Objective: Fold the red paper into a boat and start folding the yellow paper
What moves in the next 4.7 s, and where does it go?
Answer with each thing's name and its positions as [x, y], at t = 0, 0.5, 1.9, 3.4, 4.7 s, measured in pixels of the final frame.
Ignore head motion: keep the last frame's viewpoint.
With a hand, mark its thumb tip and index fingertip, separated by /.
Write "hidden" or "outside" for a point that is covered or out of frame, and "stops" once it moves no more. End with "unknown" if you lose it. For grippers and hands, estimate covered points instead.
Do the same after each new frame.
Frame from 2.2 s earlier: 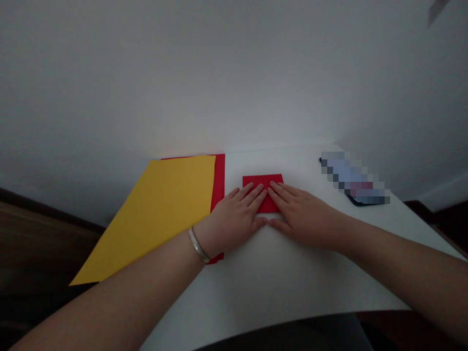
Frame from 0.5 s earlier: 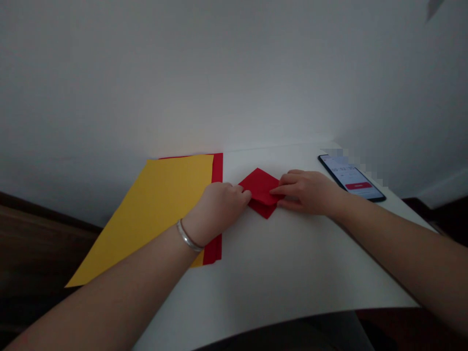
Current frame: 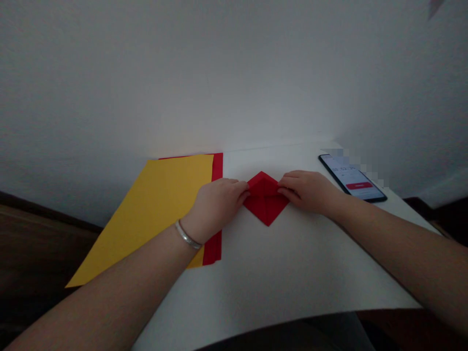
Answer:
left hand: [247, 192]/[242, 195] [246, 198]/[241, 201] [252, 194]/[253, 190] [248, 192]/[249, 188] [246, 195]/[235, 199]
right hand: [280, 189]/[279, 192] [280, 186]/[284, 195] [274, 180]/[276, 184] [276, 180]/[279, 182] [276, 179]/[279, 181]

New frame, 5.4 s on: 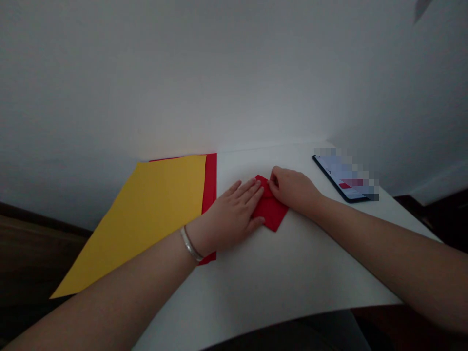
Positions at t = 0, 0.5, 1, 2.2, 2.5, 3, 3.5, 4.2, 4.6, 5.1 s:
left hand: [264, 216]/[264, 188] [265, 221]/[270, 192] [265, 224]/[266, 194] [265, 221]/[268, 196] [265, 219]/[269, 192] [255, 220]/[252, 197] [236, 216]/[227, 218] [226, 209]/[228, 214] [232, 215]/[230, 216] [245, 203]/[231, 200]
right hand: [271, 180]/[273, 182] [273, 179]/[272, 180] [281, 187]/[281, 193] [289, 193]/[290, 195] [277, 194]/[270, 198] [272, 206]/[265, 202] [272, 207]/[264, 202] [280, 205]/[279, 202] [285, 202]/[293, 205] [277, 189]/[285, 187]

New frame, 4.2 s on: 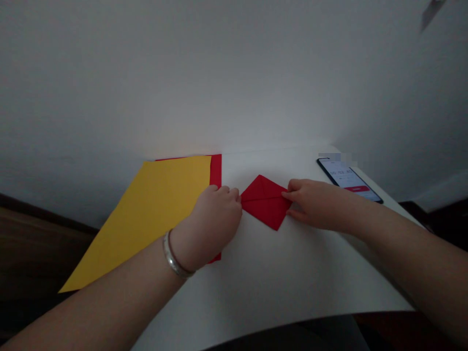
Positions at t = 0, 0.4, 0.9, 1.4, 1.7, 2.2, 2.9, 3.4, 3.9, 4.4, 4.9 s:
folded red paper: [265, 199] [265, 198] [265, 199] [266, 201] [269, 199] [269, 184] [272, 207] [265, 208] [269, 202] [266, 199] [261, 190]
left hand: [232, 211]/[234, 216] [238, 217]/[235, 218] [251, 205]/[237, 202] [248, 201]/[236, 196] [250, 199]/[243, 192] [261, 188]/[260, 179] [250, 193]/[252, 200] [244, 188]/[254, 190] [257, 215]/[260, 207] [253, 210]/[251, 206] [247, 203]/[244, 204]
right hand: [286, 208]/[285, 205] [291, 206]/[299, 208] [283, 192]/[291, 190] [286, 191]/[287, 194] [285, 182]/[286, 184] [272, 187]/[267, 180] [287, 195]/[269, 187] [277, 194]/[270, 184] [283, 192]/[277, 190] [281, 194]/[274, 188] [284, 203]/[270, 197]

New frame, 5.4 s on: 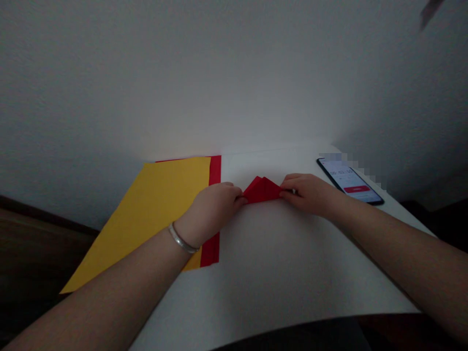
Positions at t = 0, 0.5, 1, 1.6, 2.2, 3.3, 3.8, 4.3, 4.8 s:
left hand: [245, 198]/[237, 204] [244, 197]/[236, 202] [243, 194]/[236, 202] [243, 195]/[233, 199] [235, 198]/[229, 201] [266, 221]/[268, 197] [268, 224]/[267, 197] [269, 220]/[269, 190] [268, 221]/[273, 191]

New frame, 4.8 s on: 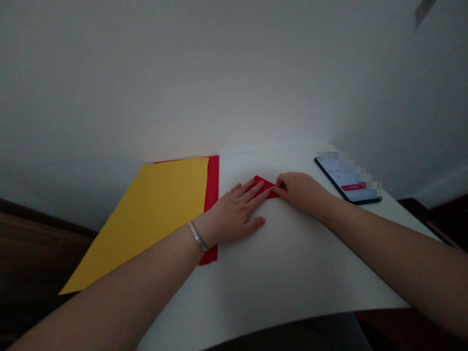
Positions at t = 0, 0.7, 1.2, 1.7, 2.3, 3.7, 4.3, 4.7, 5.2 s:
right hand: [272, 187]/[279, 190] [287, 195]/[290, 202] [287, 195]/[295, 204] [274, 196]/[290, 197] [290, 199]/[299, 204] [277, 199]/[275, 204] [277, 201]/[275, 206] [276, 200]/[268, 195] [279, 194]/[276, 192]

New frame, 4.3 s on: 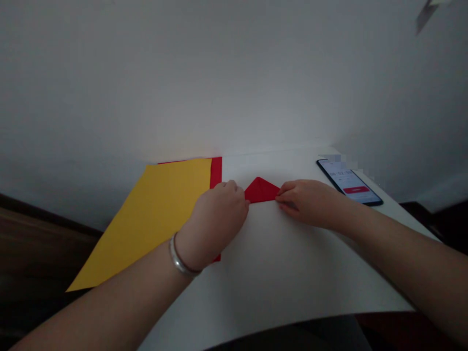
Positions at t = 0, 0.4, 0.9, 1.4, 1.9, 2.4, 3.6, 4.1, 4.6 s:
folded red paper: [260, 191] [264, 191] [265, 192] [266, 188] [262, 184] [268, 183] stops
left hand: [241, 209]/[238, 213] [260, 212]/[261, 194] [257, 204]/[257, 199] [255, 198]/[257, 185] [260, 196]/[271, 181] [271, 199]/[274, 170] [276, 206]/[268, 168] [277, 202]/[270, 167] [273, 196]/[269, 166]
right hand: [282, 203]/[279, 208] [281, 202]/[273, 197] [283, 196]/[280, 194] [279, 193]/[274, 179] [259, 200]/[258, 179] [265, 192]/[267, 161] [266, 196]/[262, 160] [267, 195]/[263, 160] [267, 192]/[264, 160]

